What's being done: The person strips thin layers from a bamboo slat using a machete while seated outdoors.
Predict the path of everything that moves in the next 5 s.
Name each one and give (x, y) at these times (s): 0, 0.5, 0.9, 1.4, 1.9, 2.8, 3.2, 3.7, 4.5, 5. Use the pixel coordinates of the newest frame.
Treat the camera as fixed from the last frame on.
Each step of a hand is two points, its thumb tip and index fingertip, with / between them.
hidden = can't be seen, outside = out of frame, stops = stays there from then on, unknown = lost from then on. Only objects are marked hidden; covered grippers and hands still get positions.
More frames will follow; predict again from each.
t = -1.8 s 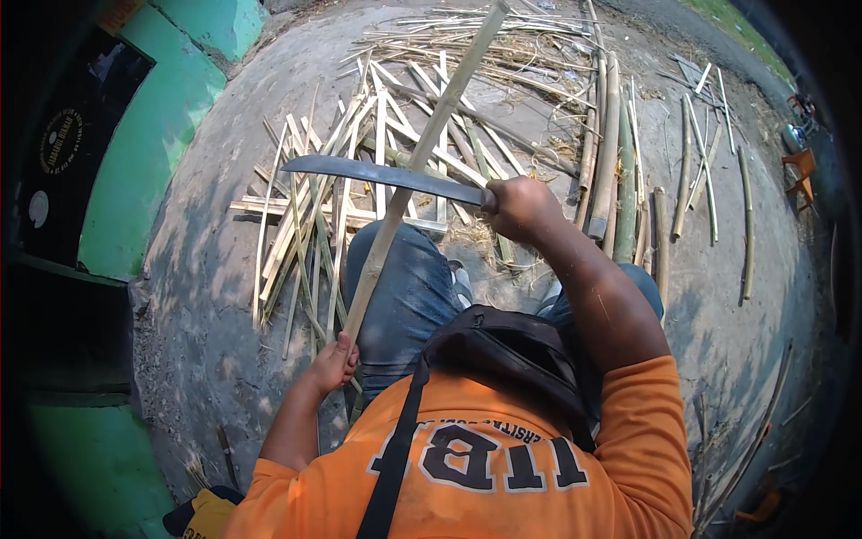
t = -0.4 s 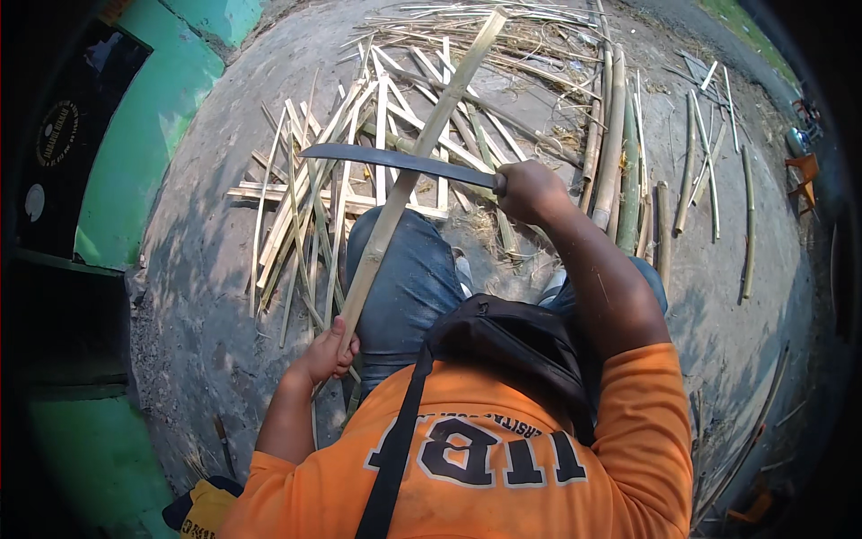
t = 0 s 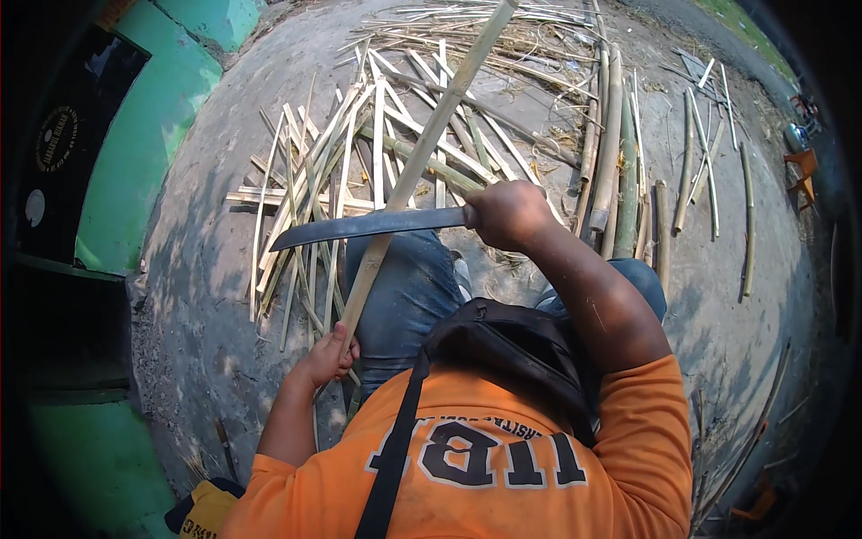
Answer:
machete: (384, 222) (384, 206) (430, 137) (445, 121) (392, 228) (397, 192) (401, 189) (398, 209) (513, 52) (426, 100)
long bamboo slat: (414, 168) (413, 165) (410, 171) (410, 174) (409, 163) (413, 174) (416, 180) (404, 178) (392, 146) (409, 147)
left hand: (338, 316)/(354, 353) (337, 314)/(356, 352) (337, 314)/(358, 353) (335, 311)/(356, 352) (334, 317)/(355, 354) (345, 325)/(360, 361) (356, 332)/(356, 355) (350, 330)/(351, 353) (341, 330)/(343, 351) (351, 331)/(353, 352)
right hand: (479, 210)/(487, 211) (480, 204)/(486, 204) (516, 176)/(519, 177) (523, 169)/(524, 172) (487, 205)/(492, 207) (493, 203)/(502, 207) (498, 205)/(504, 208) (495, 211)/(499, 208) (505, 141)/(517, 161) (510, 175)/(523, 164)

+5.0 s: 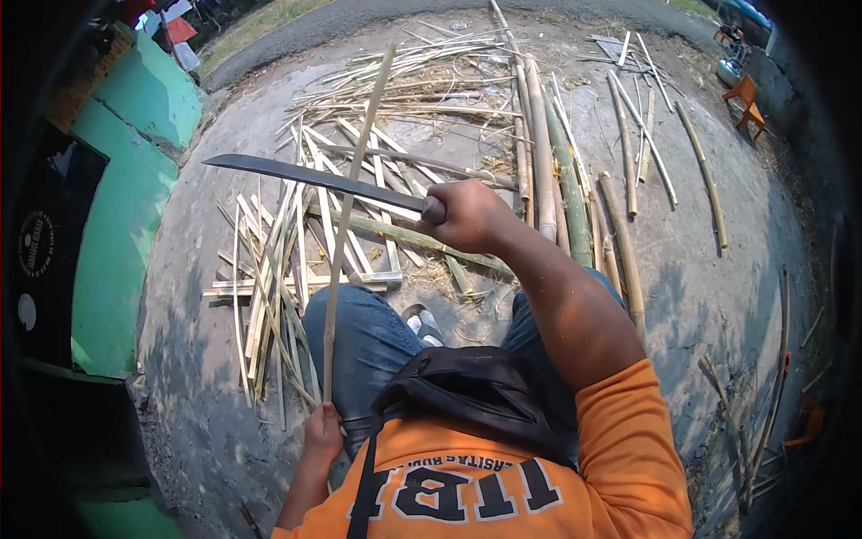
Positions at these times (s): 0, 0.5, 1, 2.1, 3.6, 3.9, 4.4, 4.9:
machete: (334, 182) (340, 277) (340, 270) (361, 193) (347, 270) (382, 155) (343, 279) (342, 282)
long bamboo slat: (343, 222) (362, 223) (357, 224) (360, 232) (361, 229) (366, 231) (363, 229) (370, 235)
right hand: (424, 227)/(436, 212) (419, 255)/(436, 240) (424, 245)/(437, 240) (451, 209)/(456, 211) (430, 255)/(441, 244) (454, 204)/(470, 199) (427, 257)/(436, 252) (429, 276)/(435, 262)

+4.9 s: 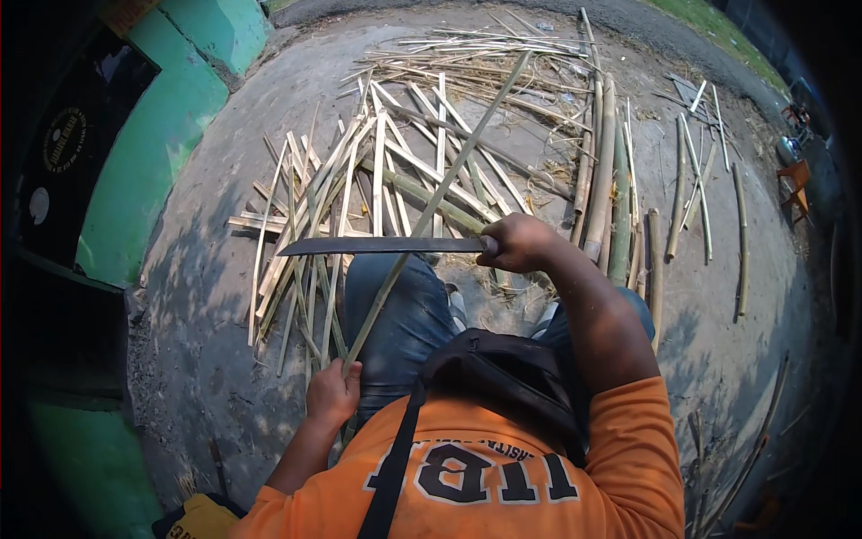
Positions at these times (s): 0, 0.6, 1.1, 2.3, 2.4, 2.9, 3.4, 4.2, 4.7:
machete: (395, 244) (406, 237) (396, 240) (419, 191) (417, 189) (417, 177) (432, 156) (388, 243) (408, 194)
right hand: (485, 260)/(493, 248) (493, 247)/(510, 239) (485, 245)/(501, 238) (504, 223)/(510, 223) (502, 224)/(509, 223) (507, 211)/(512, 215) (513, 206)/(517, 212) (488, 238)/(495, 238) (503, 221)/(508, 224)

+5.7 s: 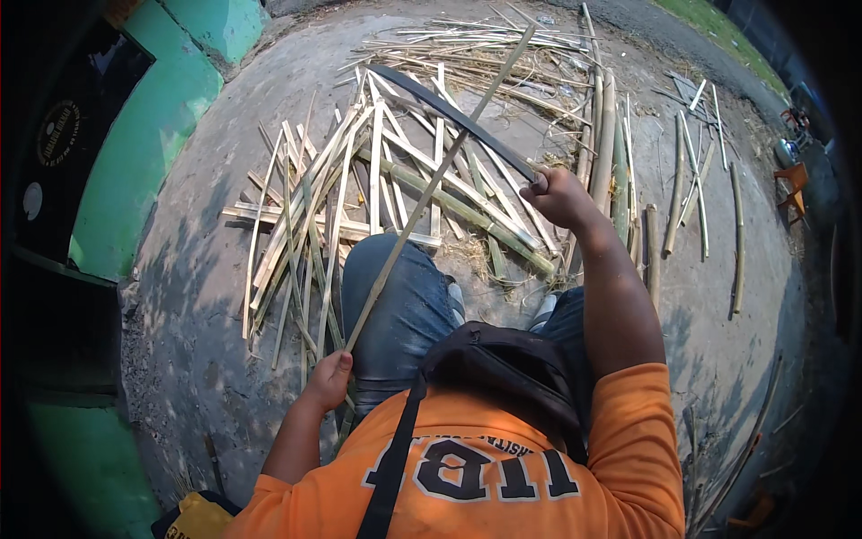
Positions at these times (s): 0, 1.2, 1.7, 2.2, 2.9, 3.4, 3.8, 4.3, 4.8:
machete: (461, 120) (423, 181) (447, 139) (409, 191) (427, 161) (432, 151) (489, 85) (481, 96) (474, 104)
long bamboo slat: (431, 186) (423, 190) (424, 189) (419, 184) (419, 186) (417, 183) (419, 172) (425, 208) (425, 209)
left hand: (346, 350)/(350, 370) (336, 339)/(343, 372) (337, 340)/(344, 371) (336, 337)/(344, 368) (335, 337)/(343, 370) (334, 337)/(343, 370) (337, 345)/(346, 370) (360, 362)/(360, 367) (358, 361)/(360, 375)
right hand: (521, 193)/(535, 197) (509, 220)/(517, 217) (510, 207)/(521, 207) (500, 226)/(510, 222) (504, 220)/(512, 215) (501, 209)/(517, 208) (525, 168)/(542, 177) (523, 173)/(539, 179) (524, 176)/(538, 180)

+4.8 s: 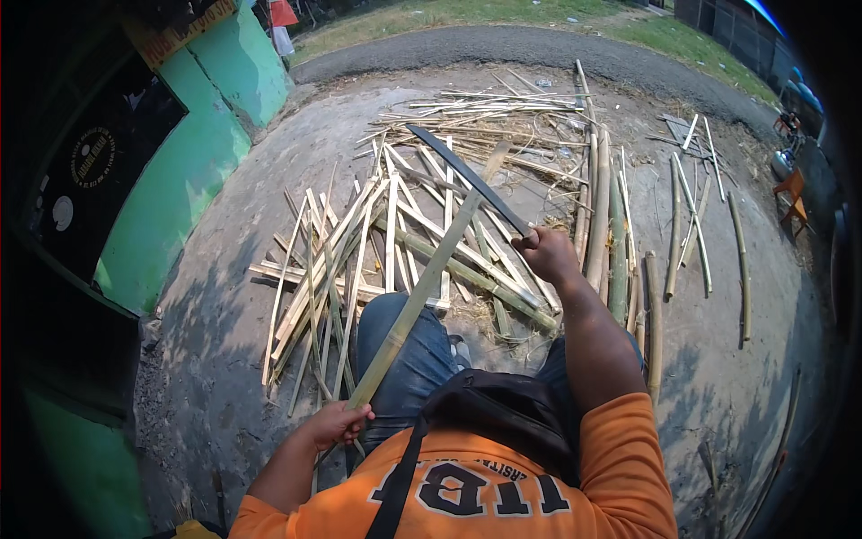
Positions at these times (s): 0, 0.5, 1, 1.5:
machete: (473, 178) (465, 189) (394, 306) (409, 292)
right hand: (518, 239)/(532, 242) (514, 249)/(529, 252) (476, 310)/(492, 296) (486, 299)/(501, 289)

